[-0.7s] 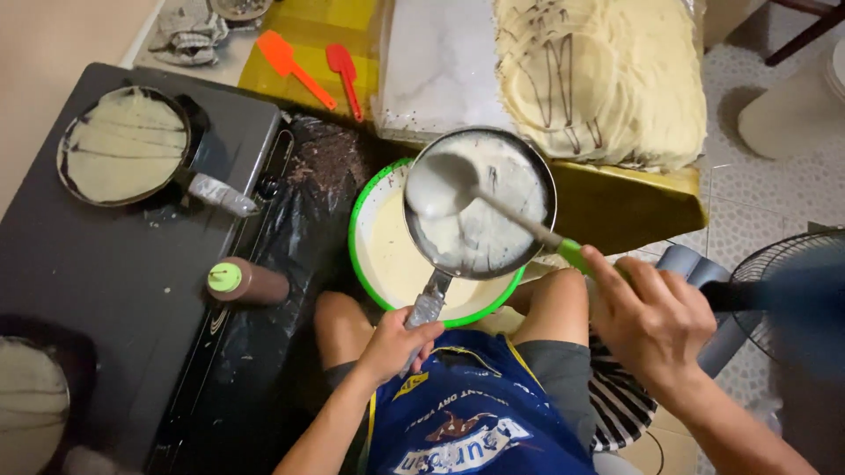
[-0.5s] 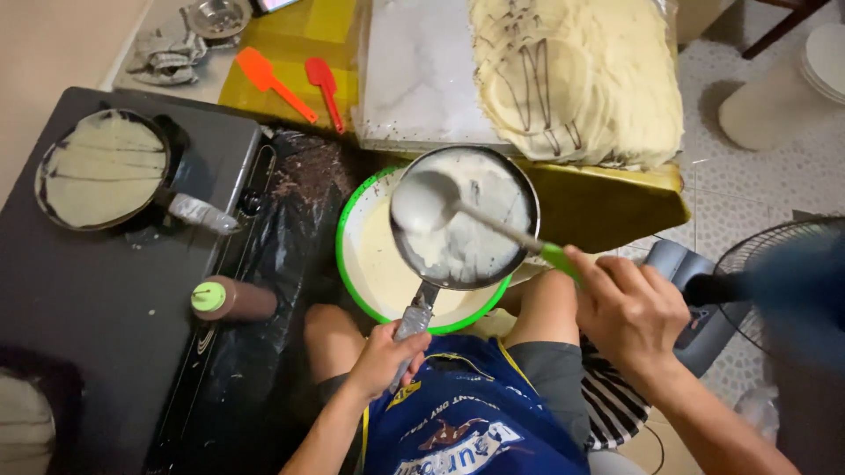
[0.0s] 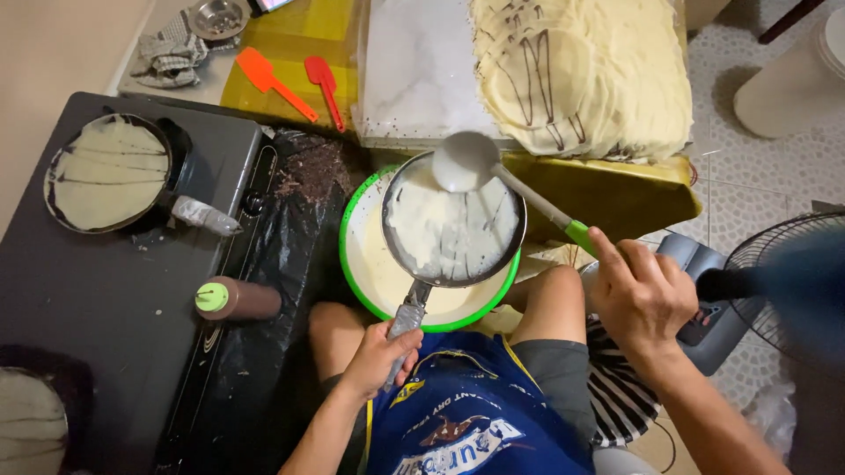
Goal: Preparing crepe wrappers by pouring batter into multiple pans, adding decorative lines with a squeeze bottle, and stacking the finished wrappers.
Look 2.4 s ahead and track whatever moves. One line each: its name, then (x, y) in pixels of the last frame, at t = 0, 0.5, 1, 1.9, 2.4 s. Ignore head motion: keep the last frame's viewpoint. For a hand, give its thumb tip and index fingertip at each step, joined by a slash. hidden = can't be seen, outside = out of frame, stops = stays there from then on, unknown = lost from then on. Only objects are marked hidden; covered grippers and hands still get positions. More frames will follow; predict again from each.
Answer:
small frying pan with foil-wrapped handle: (450, 231) (432, 234) (383, 240) (421, 254) (447, 243)
metal ladle with green handle: (515, 185) (511, 218) (505, 215) (451, 220) (446, 213)
left hand: (422, 332)/(414, 346) (412, 329)/(408, 345) (383, 328)/(368, 348) (399, 326)/(405, 345) (422, 327)/(424, 345)
right hand: (629, 254)/(591, 233) (640, 279)/(602, 260) (568, 273)/(564, 246) (534, 276)/(512, 254) (531, 273)/(505, 251)

